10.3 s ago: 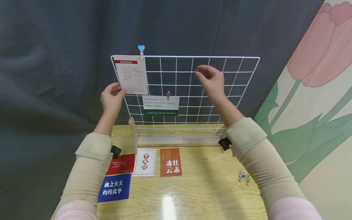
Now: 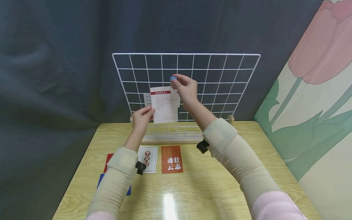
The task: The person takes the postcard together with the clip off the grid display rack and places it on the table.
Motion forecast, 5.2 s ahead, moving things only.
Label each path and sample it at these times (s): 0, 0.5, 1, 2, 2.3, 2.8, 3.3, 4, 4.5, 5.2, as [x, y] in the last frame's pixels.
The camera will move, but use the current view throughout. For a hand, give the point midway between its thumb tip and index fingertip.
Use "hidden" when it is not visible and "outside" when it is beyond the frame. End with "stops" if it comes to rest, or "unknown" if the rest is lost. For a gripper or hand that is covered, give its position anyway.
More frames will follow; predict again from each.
white postcard with red header: [164, 105] [168, 109] [171, 111] [176, 120] [179, 122] [180, 126] [181, 129] [183, 134] [185, 138] [189, 143]
blue heart wooden clip: [173, 80] [176, 86] [181, 92] [190, 107] [192, 111] [197, 117] [200, 124] [209, 135] [217, 140] [228, 152]
left hand: [158, 108] [162, 112] [165, 114] [170, 122] [173, 125] [175, 129] [177, 132] [178, 136] [181, 140] [185, 145]
right hand: [176, 77] [180, 83] [184, 89] [194, 104] [196, 108] [200, 115] [204, 121] [212, 132] [221, 139] [232, 151]

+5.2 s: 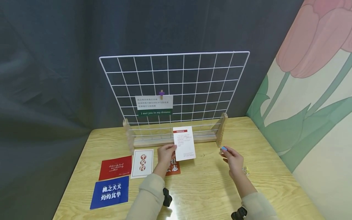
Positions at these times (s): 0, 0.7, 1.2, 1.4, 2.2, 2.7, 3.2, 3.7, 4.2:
white postcard with red header: [184, 144] [186, 150] [187, 151] [187, 153] [188, 157] stops
blue heart wooden clip: [223, 150] [233, 160] [240, 167] [243, 170] [248, 177] [247, 178] stops
left hand: [180, 145] [183, 151] [184, 152] [184, 153] [185, 156] stops
right hand: [227, 148] [238, 158] [244, 166] [246, 168] [252, 177] stops

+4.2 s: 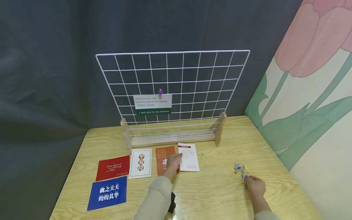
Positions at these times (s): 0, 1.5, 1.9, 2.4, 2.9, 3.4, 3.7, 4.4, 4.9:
left hand: [185, 154] [168, 144] [161, 142] [156, 137] [150, 132] [144, 126] [142, 123] [140, 115] [139, 111]
right hand: [253, 178] [232, 147] [227, 141] [220, 133] [215, 127] [208, 121] [205, 118] [197, 111] [192, 107]

